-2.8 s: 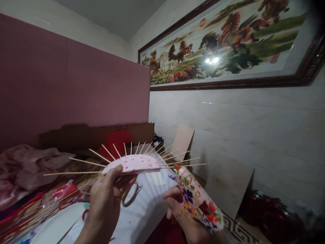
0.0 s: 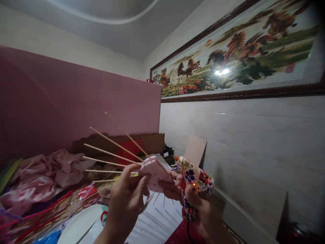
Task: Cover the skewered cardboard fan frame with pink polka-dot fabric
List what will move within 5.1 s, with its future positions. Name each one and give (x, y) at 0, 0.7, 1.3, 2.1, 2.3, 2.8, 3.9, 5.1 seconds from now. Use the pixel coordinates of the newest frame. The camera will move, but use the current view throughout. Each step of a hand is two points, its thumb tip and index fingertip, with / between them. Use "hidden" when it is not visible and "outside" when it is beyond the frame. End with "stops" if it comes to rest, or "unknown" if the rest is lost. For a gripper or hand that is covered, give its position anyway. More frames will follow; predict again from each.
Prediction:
pink polka-dot fan frame with skewers: (155, 173) (151, 173) (148, 174) (150, 174) (150, 174) (143, 172) (143, 173) (148, 174)
floral hot glue gun: (194, 178) (191, 203) (189, 205) (186, 204) (186, 204) (184, 203) (185, 205) (186, 202)
left hand: (149, 175)/(145, 171) (150, 177)/(147, 172) (148, 176)/(143, 168) (145, 180)/(147, 175) (146, 180)/(146, 171) (144, 180)/(149, 175) (145, 179)/(147, 172) (148, 179)/(146, 172)
right hand: (187, 184)/(175, 186) (175, 214)/(173, 192) (175, 210)/(170, 208) (173, 215)/(177, 219) (172, 213)/(176, 220) (168, 212)/(175, 220) (167, 212)/(179, 227) (172, 211)/(180, 224)

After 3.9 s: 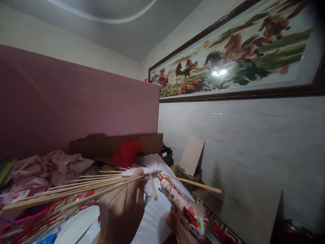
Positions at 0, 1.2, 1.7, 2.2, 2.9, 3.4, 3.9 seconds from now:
pink polka-dot fan frame with skewers: (140, 174) (146, 175) (149, 174) (151, 176) (153, 182) stops
floral hot glue gun: (183, 205) (183, 202) (185, 200) (188, 198) (191, 193) (192, 191) (193, 187)
left hand: (142, 180)/(145, 173) (145, 179)/(144, 173) (146, 180)/(144, 174) (147, 179)/(145, 176) (153, 182)/(149, 178) (151, 182)/(148, 177) (149, 182)/(146, 176)

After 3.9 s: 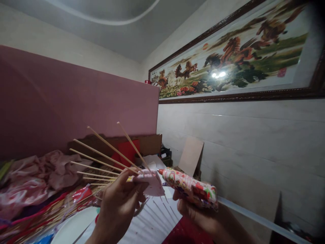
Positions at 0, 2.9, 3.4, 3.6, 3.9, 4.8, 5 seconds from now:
pink polka-dot fan frame with skewers: (150, 182) hidden hidden hidden (145, 176) (147, 178) (148, 178)
floral hot glue gun: (190, 188) hidden hidden hidden hidden (186, 195) (187, 195)

